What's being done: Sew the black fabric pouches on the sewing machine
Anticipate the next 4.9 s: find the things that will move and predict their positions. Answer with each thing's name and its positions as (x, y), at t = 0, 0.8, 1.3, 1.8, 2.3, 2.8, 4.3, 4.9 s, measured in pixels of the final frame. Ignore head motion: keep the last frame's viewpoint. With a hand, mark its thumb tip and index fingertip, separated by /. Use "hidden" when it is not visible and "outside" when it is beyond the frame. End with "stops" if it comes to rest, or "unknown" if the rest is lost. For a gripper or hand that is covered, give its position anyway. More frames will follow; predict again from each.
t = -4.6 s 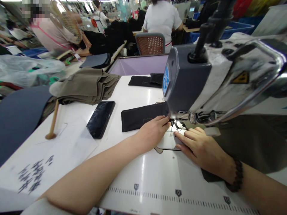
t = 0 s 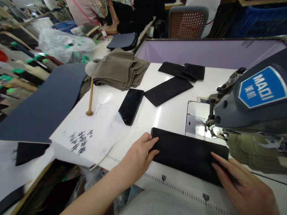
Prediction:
black fabric pouch with olive inside: (188, 155) (188, 154) (188, 154) (185, 152) (185, 151) (186, 152) (183, 152) (195, 122)
left hand: (155, 150)/(160, 139) (156, 146)/(160, 136) (156, 144)/(159, 135) (158, 143)/(159, 136) (159, 144)/(158, 136) (159, 142)/(158, 136) (164, 153)/(162, 131) (193, 131)/(194, 117)
right hand: (217, 169)/(214, 155) (218, 168)/(213, 155) (217, 166)/(213, 154) (219, 163)/(211, 153) (220, 162)/(212, 153) (219, 160)/(212, 153) (189, 165)/(191, 143) (212, 157)/(203, 146)

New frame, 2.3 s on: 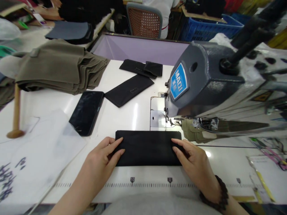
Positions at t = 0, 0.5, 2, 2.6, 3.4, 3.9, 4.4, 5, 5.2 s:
black fabric pouch with olive inside: (148, 148) (149, 148) (148, 147) (155, 117) (159, 115) (160, 115) (160, 115) (159, 114) (159, 112)
left hand: (123, 148)/(124, 139) (123, 147)/(124, 139) (131, 156)/(128, 134) (156, 126)/(156, 113) (165, 129)/(166, 120) (165, 130)/(167, 119) (165, 129)/(166, 120) (167, 138)/(163, 138) (166, 135)/(164, 134)
right hand: (177, 147)/(172, 141) (176, 146)/(172, 141) (156, 158)/(155, 138) (171, 145)/(165, 137) (175, 142)/(170, 134) (175, 143)/(170, 135) (174, 143)/(169, 135) (174, 148)/(169, 140) (174, 145)/(170, 138)

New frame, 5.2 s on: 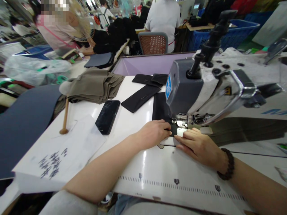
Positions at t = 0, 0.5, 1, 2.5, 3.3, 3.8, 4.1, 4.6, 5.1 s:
black fabric pouch with olive inside: (164, 115) (163, 108) (163, 107) (149, 127) (147, 116) (142, 120) (163, 141) (165, 125) (165, 119)
left hand: (171, 135)/(170, 136) (170, 127)/(169, 128) (170, 125)/(167, 127) (169, 141)/(172, 137) (168, 127)/(171, 124) (140, 116)/(152, 98) (147, 131)/(152, 118) (170, 137)/(172, 129) (170, 129)/(172, 124)
right hand: (179, 145)/(176, 139) (177, 139)/(174, 131) (177, 139)/(174, 131) (179, 146)/(176, 139) (178, 143)/(175, 132) (179, 142)/(175, 133) (179, 144)/(176, 136) (181, 145)/(178, 141) (180, 137)/(176, 132)

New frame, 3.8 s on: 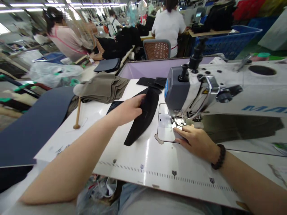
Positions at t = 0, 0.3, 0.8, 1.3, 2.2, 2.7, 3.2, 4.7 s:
black fabric pouch with olive inside: (144, 117) (163, 137) (166, 122) (165, 116) (165, 114) (164, 114) (163, 107) (151, 129)
left hand: (143, 113)/(154, 98) (149, 128)/(153, 116) (170, 134)/(171, 127) (170, 127)/(172, 123) (169, 124)/(171, 122) (168, 136)/(171, 132) (168, 125)/(170, 124) (170, 145)/(169, 142)
right hand: (178, 138)/(175, 131) (178, 140)/(175, 133) (179, 140)/(176, 138) (179, 134)/(175, 130) (178, 133)/(175, 129) (177, 139)/(175, 136) (176, 135)/(174, 128) (178, 141)/(176, 138)

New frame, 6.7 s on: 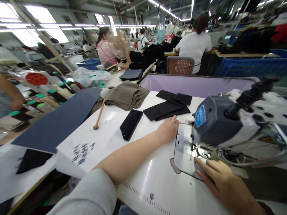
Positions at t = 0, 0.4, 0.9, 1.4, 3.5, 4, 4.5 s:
black fabric pouch with olive inside: outside outside (276, 185) (273, 181) hidden hidden (190, 190)
left hand: (176, 130)/(178, 127) (174, 196)/(183, 193) (173, 212)/(183, 211) (171, 211)/(183, 210) unknown
right hand: (200, 172)/(195, 160) (217, 175)/(214, 174) (258, 184)/(256, 181) (254, 169)/(255, 172) unknown

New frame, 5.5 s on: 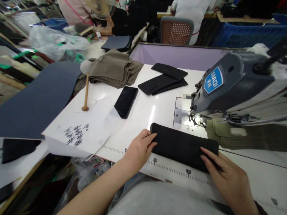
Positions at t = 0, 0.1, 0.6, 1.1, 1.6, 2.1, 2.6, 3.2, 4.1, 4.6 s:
black fabric pouch with olive inside: (184, 147) (184, 146) (184, 147) (183, 147) (181, 146) (179, 145) (179, 145) (181, 145) (179, 146) (177, 146)
left hand: (154, 142)/(158, 135) (154, 142)/(157, 135) (155, 142)/(157, 134) (155, 141)/(156, 133) (154, 139)/(157, 134) (156, 138)/(157, 133) (158, 137)/(158, 134) (161, 138)/(168, 138) (186, 157)/(184, 137) (156, 147)/(159, 131)
right hand: (205, 159)/(201, 150) (204, 159)/(201, 150) (203, 159)/(202, 150) (202, 158)/(200, 149) (204, 155)/(201, 149) (204, 154)/(199, 147) (206, 151)/(200, 147) (205, 153)/(202, 148) (189, 157)/(186, 142) (188, 156)/(185, 142)

